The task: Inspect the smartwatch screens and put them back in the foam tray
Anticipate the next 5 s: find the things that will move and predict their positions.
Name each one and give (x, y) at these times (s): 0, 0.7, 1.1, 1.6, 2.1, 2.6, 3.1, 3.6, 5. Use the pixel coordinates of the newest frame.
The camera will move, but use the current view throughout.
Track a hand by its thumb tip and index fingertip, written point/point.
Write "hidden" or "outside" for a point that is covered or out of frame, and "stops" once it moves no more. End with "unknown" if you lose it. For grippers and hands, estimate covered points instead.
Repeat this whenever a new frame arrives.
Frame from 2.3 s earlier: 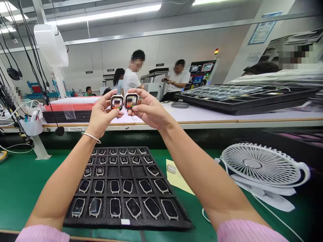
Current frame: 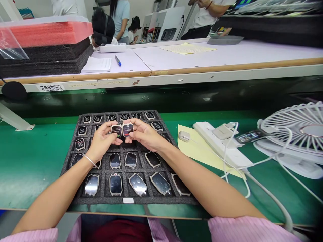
silver smartwatch body: (117, 132) (117, 131) (112, 129) (113, 131) (114, 130) (115, 131) (115, 131) (114, 131) (114, 141)
silver smartwatch body: (128, 130) (128, 129) (129, 130) (127, 131) (128, 129) (130, 131) (129, 131) (127, 130) (127, 141)
left hand: (119, 135)/(116, 124) (119, 136)/(116, 123) (113, 131)/(111, 122) (114, 131)/(113, 123) (114, 131)/(114, 122) (113, 130)/(115, 123) (112, 129)/(115, 123) (112, 129)/(114, 123) (116, 148)/(116, 135)
right hand: (127, 135)/(124, 124) (128, 136)/(124, 124) (130, 128)/(126, 123) (128, 132)/(124, 124) (129, 135)/(124, 122) (126, 129)/(127, 125) (125, 129)/(126, 125) (127, 134)/(124, 122) (128, 147)/(124, 135)

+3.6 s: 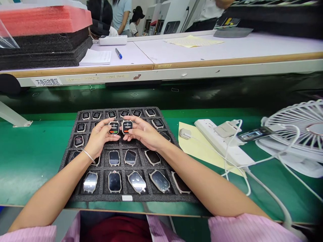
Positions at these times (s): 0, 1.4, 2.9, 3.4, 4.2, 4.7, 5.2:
silver smartwatch body: (114, 128) (113, 138) (111, 141) hidden hidden hidden hidden
silver smartwatch body: (127, 126) (127, 138) hidden hidden hidden hidden hidden
silver smartwatch body: (75, 157) hidden (106, 130) (109, 136) stops
silver smartwatch body: (165, 136) (165, 136) (124, 132) (123, 139) stops
left hand: (111, 126)/(114, 119) (115, 145)/(115, 132) (117, 134)/(110, 132) (116, 139)/(114, 131) stops
right hand: (127, 131)/(124, 118) (127, 144)/(123, 132) (126, 134)/(118, 127) (127, 140)/(117, 134) (129, 143)/(118, 134) stops

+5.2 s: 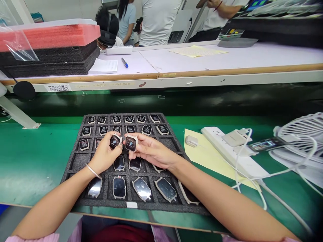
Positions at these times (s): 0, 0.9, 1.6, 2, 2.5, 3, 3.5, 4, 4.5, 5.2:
silver smartwatch body: (115, 142) (116, 142) (117, 142) (119, 138) (121, 142) stops
left hand: (122, 145)/(120, 135) (122, 145)/(121, 135) (123, 145)/(122, 135) (119, 136)/(118, 129) (120, 140)/(121, 134) (123, 143)/(121, 136) (124, 144)/(122, 136) (123, 140)/(124, 137) (123, 144)/(125, 137) (125, 144)/(123, 137)
right hand: (137, 147)/(126, 137) (136, 146)/(126, 136) (137, 148)/(126, 139) (135, 138)/(129, 133) (135, 144)/(130, 133) (133, 143)/(131, 135) (133, 146)/(130, 135) (134, 138)/(131, 137) (133, 143)/(131, 137) (134, 144)/(130, 136)

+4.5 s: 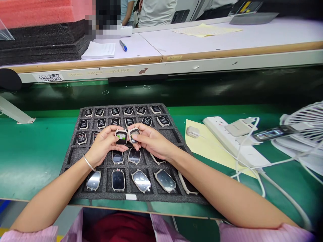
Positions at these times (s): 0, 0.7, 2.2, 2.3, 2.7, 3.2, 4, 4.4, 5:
silver smartwatch body: (121, 138) (120, 136) (112, 139) (111, 123) (112, 112) (116, 114) (120, 113) stops
silver smartwatch body: (134, 135) (133, 135) hidden hidden (143, 110) (138, 113) stops
left hand: (121, 137)/(122, 130) (122, 137)/(121, 130) (135, 172)/(128, 99) (130, 141)/(123, 99) (117, 112)/(112, 102) (114, 110)/(116, 105) (117, 111)/(119, 101) (117, 112)/(119, 100) (119, 114)/(120, 101)

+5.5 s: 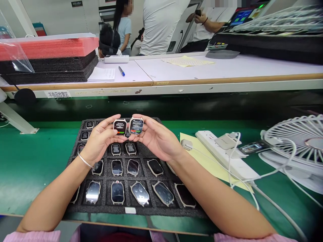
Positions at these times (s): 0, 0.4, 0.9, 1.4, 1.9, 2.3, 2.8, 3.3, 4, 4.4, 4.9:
silver smartwatch body: (120, 127) (119, 127) (122, 129) (123, 131) (121, 129) (122, 106) outside outside (123, 34) (119, 125) (120, 135)
silver smartwatch body: (136, 126) (135, 126) (138, 127) (140, 127) (137, 127) (144, 104) hidden hidden (180, 8) (136, 124) (134, 134)
left hand: (120, 130)/(120, 116) (126, 135)/(120, 117) (123, 134)/(122, 119) (123, 134)/(123, 121) (122, 133)/(121, 118) (123, 112)/(122, 88) (147, 25)/outside unknown
right hand: (143, 119)/(134, 117) (135, 134)/(132, 118) (136, 132)/(134, 119) (136, 132)/(135, 120) (141, 120)/(133, 118) (149, 91)/(141, 88) unknown

